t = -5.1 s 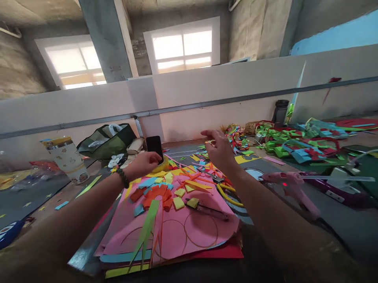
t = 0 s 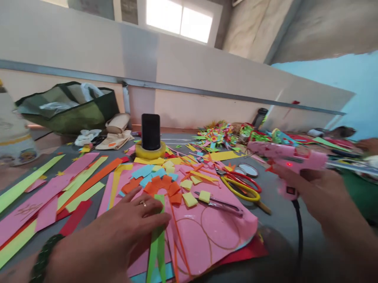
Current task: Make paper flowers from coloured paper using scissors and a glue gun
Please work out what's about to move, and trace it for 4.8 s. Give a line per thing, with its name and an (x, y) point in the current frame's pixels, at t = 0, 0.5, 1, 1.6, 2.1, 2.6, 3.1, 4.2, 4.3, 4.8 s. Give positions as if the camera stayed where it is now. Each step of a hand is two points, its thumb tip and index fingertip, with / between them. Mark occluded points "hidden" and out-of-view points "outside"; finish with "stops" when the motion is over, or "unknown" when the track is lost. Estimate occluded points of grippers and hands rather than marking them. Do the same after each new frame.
pink glue gun: (289, 161) (294, 183) (282, 181) stops
folded yellow paper petal: (190, 200) (190, 200) (190, 200) (199, 188) (171, 202) stops
right hand: (276, 166)/(283, 181) (275, 182)/(291, 197) (251, 203)/(253, 203) (200, 193)/(198, 189) (176, 204)/(172, 205) (176, 204)/(169, 208) (190, 188)/(170, 193) (176, 200)/(170, 208) (174, 201)/(171, 208) (180, 202)/(174, 201)

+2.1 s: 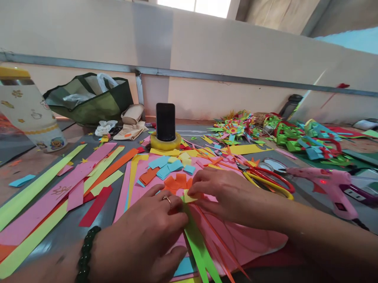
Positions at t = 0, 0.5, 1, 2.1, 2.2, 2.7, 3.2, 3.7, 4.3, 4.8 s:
left hand: (184, 244)/(185, 241) (184, 246)/(186, 242) (181, 247)/(186, 242) (184, 244)/(189, 240) (184, 243)/(190, 239) (184, 244)/(189, 241) (183, 245)/(191, 239) (182, 246)/(188, 241) (186, 247)/(192, 239) (180, 220)/(189, 225)
right hand: (196, 199)/(191, 200) (195, 199)/(188, 202) (212, 183)/(189, 188) (195, 195)/(189, 202) (193, 196)/(190, 202) (200, 197)/(193, 196) (199, 197)/(189, 198) (196, 197)/(185, 201) (199, 194)/(192, 202) (204, 200)/(186, 178)

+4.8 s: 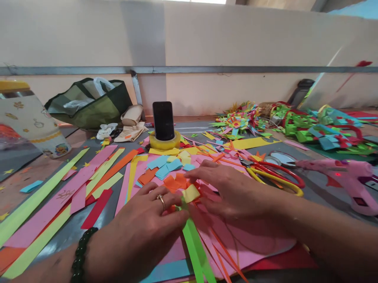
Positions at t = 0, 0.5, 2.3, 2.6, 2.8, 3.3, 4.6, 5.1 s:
pink glue gun: (346, 175) (346, 175) hidden (227, 182) (226, 181) (225, 180) hidden (365, 157)
orange paper flower with streamers: (180, 189) (187, 197) (189, 204) stops
folded yellow paper petal: (191, 193) (198, 208) (195, 212) stops
left hand: (177, 221)/(187, 225) (176, 227)/(188, 230) (187, 246)/(185, 244) (184, 248)/(186, 243) (185, 250)/(188, 241) (185, 253)/(183, 246) (185, 247)/(182, 246) (178, 246)/(180, 244)
right hand: (203, 199)/(183, 177) (194, 215)/(189, 197) unknown

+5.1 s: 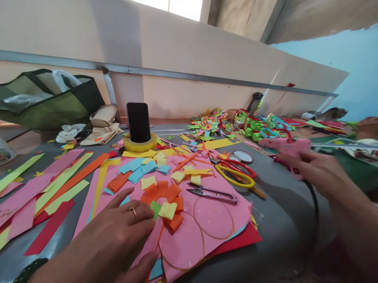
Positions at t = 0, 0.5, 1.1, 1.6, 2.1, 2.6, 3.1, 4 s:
pink glue gun: (289, 151) (279, 160) (276, 159) stops
folded yellow paper petal: (196, 180) (196, 180) (185, 183) (171, 187) (161, 198) (160, 200) stops
left hand: (150, 247)/(152, 244) (151, 247)/(153, 242) (158, 244)/(156, 242) (157, 243)/(159, 240) (157, 243)/(158, 238) (157, 242)/(157, 239) (157, 243)/(153, 243) (155, 246)/(150, 245)
right hand: (277, 153)/(284, 162) (276, 167)/(291, 175) (191, 176)/(200, 174) (180, 189)/(181, 186) (174, 196)/(168, 201) (170, 199)/(174, 209) (159, 194)/(176, 206) (161, 191)/(175, 201)

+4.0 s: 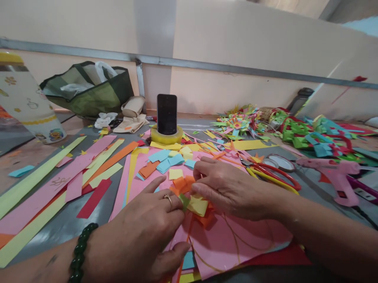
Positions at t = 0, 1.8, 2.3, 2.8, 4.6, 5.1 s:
pink glue gun: (335, 173) (335, 173) (372, 157) (237, 188) hidden (353, 171)
orange paper flower with streamers: (191, 199) (194, 217) (194, 215) (193, 214) (195, 216) (195, 218)
folded yellow paper petal: (198, 207) (192, 227) stops
folded yellow paper petal: (196, 198) (203, 215) (203, 216) (200, 217) (202, 216) (204, 218)
left hand: (187, 241)/(180, 238) (171, 224)/(175, 231) (172, 235)/(178, 245) (173, 230)/(183, 237) (173, 233)/(177, 245) (163, 225)/(177, 220)
right hand: (194, 187)/(206, 200) (358, 181)/(371, 205) (340, 171)/(343, 181) (236, 208)/(252, 202) unknown

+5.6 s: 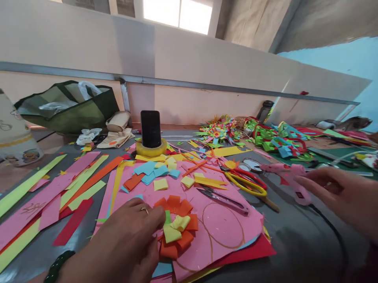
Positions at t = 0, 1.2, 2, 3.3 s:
folded yellow paper petal: (188, 182) (191, 157) (177, 211) (176, 210)
right hand: (290, 178)/(301, 180) (195, 160)/(191, 154) (187, 211)/(175, 214) (192, 206)/(178, 222)

